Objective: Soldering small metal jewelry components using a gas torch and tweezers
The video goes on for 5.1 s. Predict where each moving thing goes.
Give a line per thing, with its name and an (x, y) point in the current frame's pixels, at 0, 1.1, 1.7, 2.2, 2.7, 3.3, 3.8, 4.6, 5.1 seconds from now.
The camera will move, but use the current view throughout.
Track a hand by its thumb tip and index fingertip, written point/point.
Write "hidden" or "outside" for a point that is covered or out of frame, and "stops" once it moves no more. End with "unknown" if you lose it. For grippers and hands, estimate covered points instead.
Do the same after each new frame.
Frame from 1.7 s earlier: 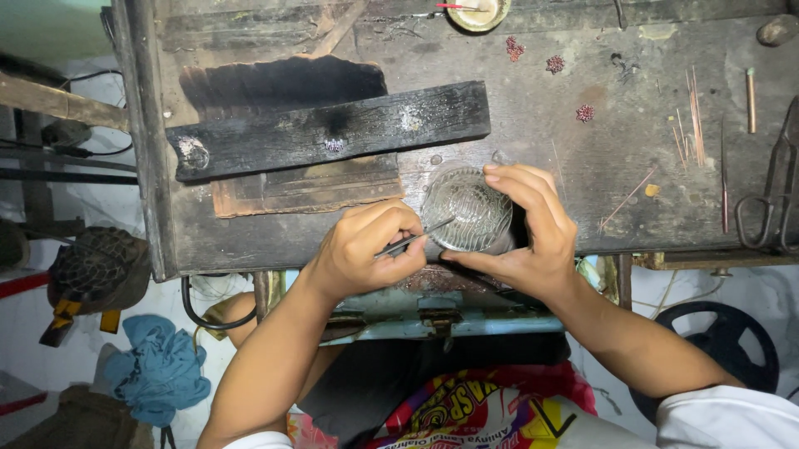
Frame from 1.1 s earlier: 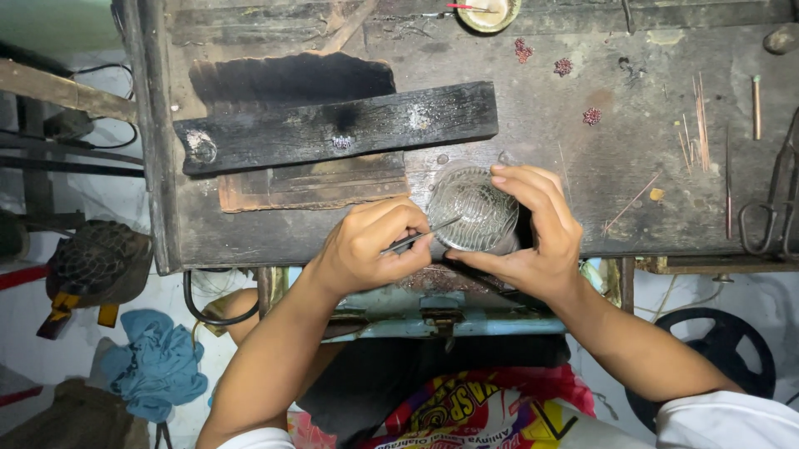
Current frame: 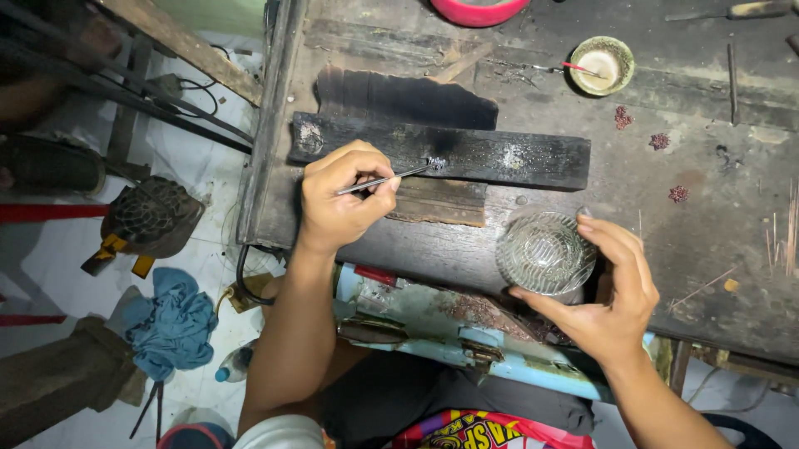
metal tweezers: (381, 181) (382, 180) (405, 215) (445, 246) stops
ribbed glass cup: (544, 253) (546, 253) (556, 249) (592, 248) stops
gas soldering torch: hidden hidden hidden hidden hidden (216, 347) (448, 291) (498, 334) (467, 329)
red lighter: (377, 276) (377, 276) (377, 276) (377, 276) (377, 276) (377, 276) (383, 282) (406, 284) (447, 248)
left hand: (397, 175)/(387, 181) (398, 175)/(390, 181) (426, 213)/(424, 215) (443, 265)/(430, 263) (248, 173)/(257, 162) (292, 401)/(288, 380) (372, 302)/(383, 294) (416, 306)/(405, 301) (437, 242)/(460, 276)
right hand: (513, 293)/(585, 231) (512, 291)/(585, 231) (522, 283)/(595, 228) (555, 276)/(642, 225) (479, 418)/(491, 387) (332, 415)/(320, 399) (442, 365)/(418, 352) (482, 403)/(503, 351) (454, 399)/(479, 353)

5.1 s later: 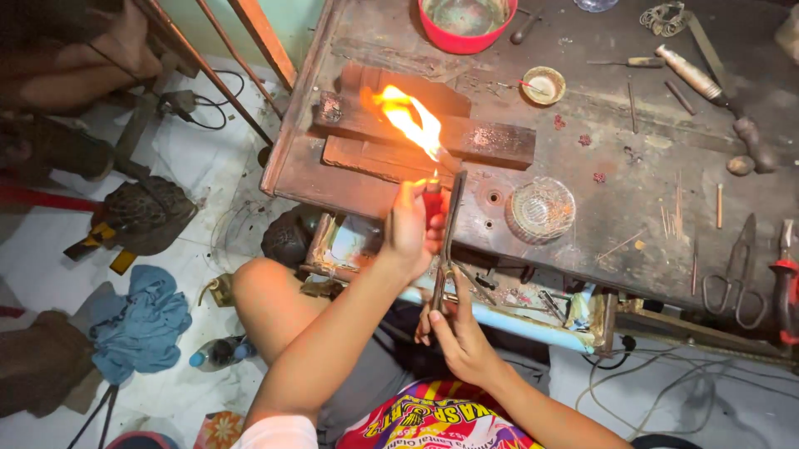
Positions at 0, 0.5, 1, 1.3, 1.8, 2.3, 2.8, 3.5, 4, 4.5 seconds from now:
metal tweezers: (427, 206) (427, 206) (427, 206) (427, 206) (427, 206) (444, 210) (491, 195) (461, 161) stops
ribbed glass cup: (541, 210) (541, 210) (539, 209) (546, 204) (578, 201) stops
gas soldering torch: (446, 256) (390, 237) (389, 239) (387, 235) (389, 231) stops
red lighter: (432, 203) (377, 243) stops
left hand: (426, 182)/(442, 207) (393, 270)/(396, 273) (388, 270)/(380, 251) (384, 262)/(382, 248) stops
right hand: (432, 317)/(454, 271) (394, 304)/(397, 251) (539, 215)/(547, 190) (487, 225)/(481, 207) (470, 238)/(454, 218) (439, 235)/(423, 232) (509, 211)/(498, 206) (468, 170)/(469, 171) stops

